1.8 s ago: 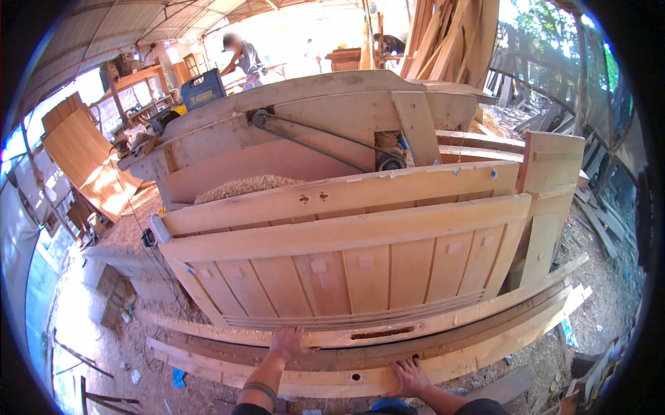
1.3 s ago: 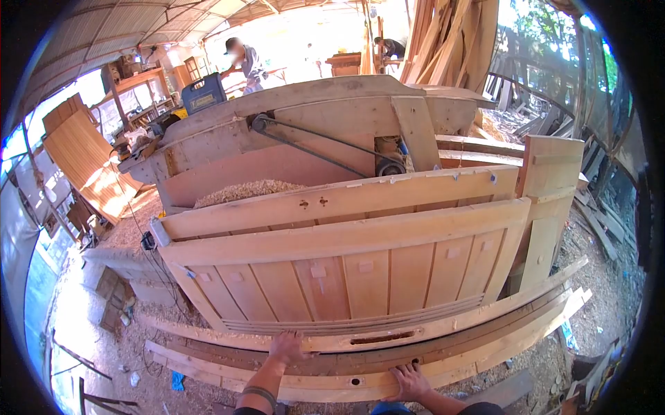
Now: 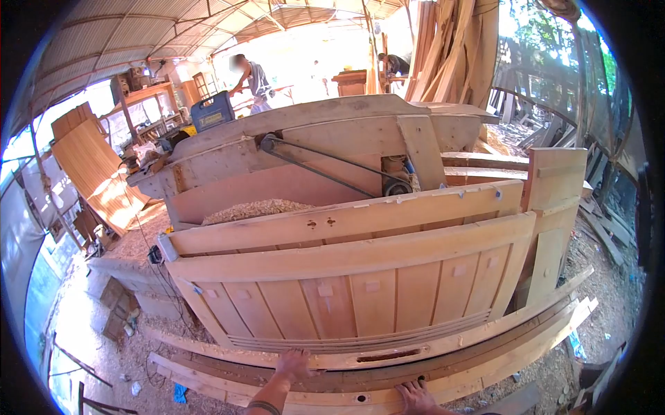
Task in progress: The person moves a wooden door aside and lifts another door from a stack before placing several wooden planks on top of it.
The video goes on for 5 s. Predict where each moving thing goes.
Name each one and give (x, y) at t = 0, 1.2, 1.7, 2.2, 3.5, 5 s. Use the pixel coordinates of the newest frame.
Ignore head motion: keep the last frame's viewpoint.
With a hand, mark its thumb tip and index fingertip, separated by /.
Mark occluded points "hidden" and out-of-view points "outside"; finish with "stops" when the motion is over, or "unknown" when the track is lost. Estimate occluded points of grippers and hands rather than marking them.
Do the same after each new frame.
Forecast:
right hand: outside/(401, 386) outside/(401, 387) outside/(402, 387) outside/(400, 387) outside/(400, 387) (394, 366)/(409, 349)

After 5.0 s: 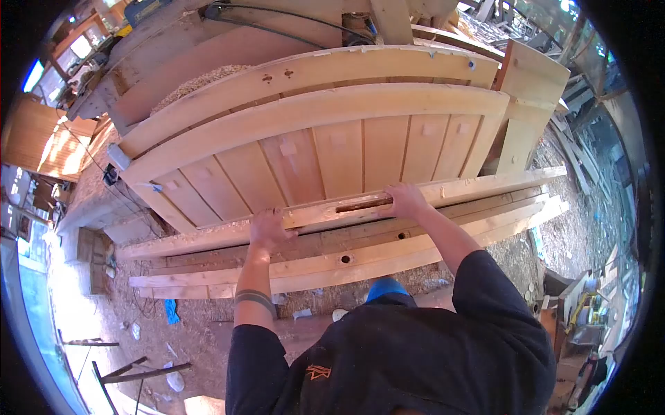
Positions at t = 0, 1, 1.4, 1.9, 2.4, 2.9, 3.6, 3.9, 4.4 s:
left hand: (298, 233)/(279, 213) (312, 354)/(304, 355) (291, 326)/(283, 319) unknown

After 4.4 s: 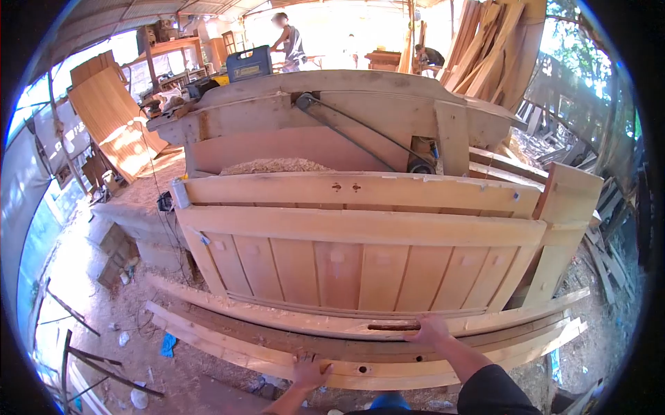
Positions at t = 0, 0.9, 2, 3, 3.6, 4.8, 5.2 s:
right hand: (403, 339)/(419, 323) (403, 340)/(420, 326) (427, 341)/(434, 319) stops

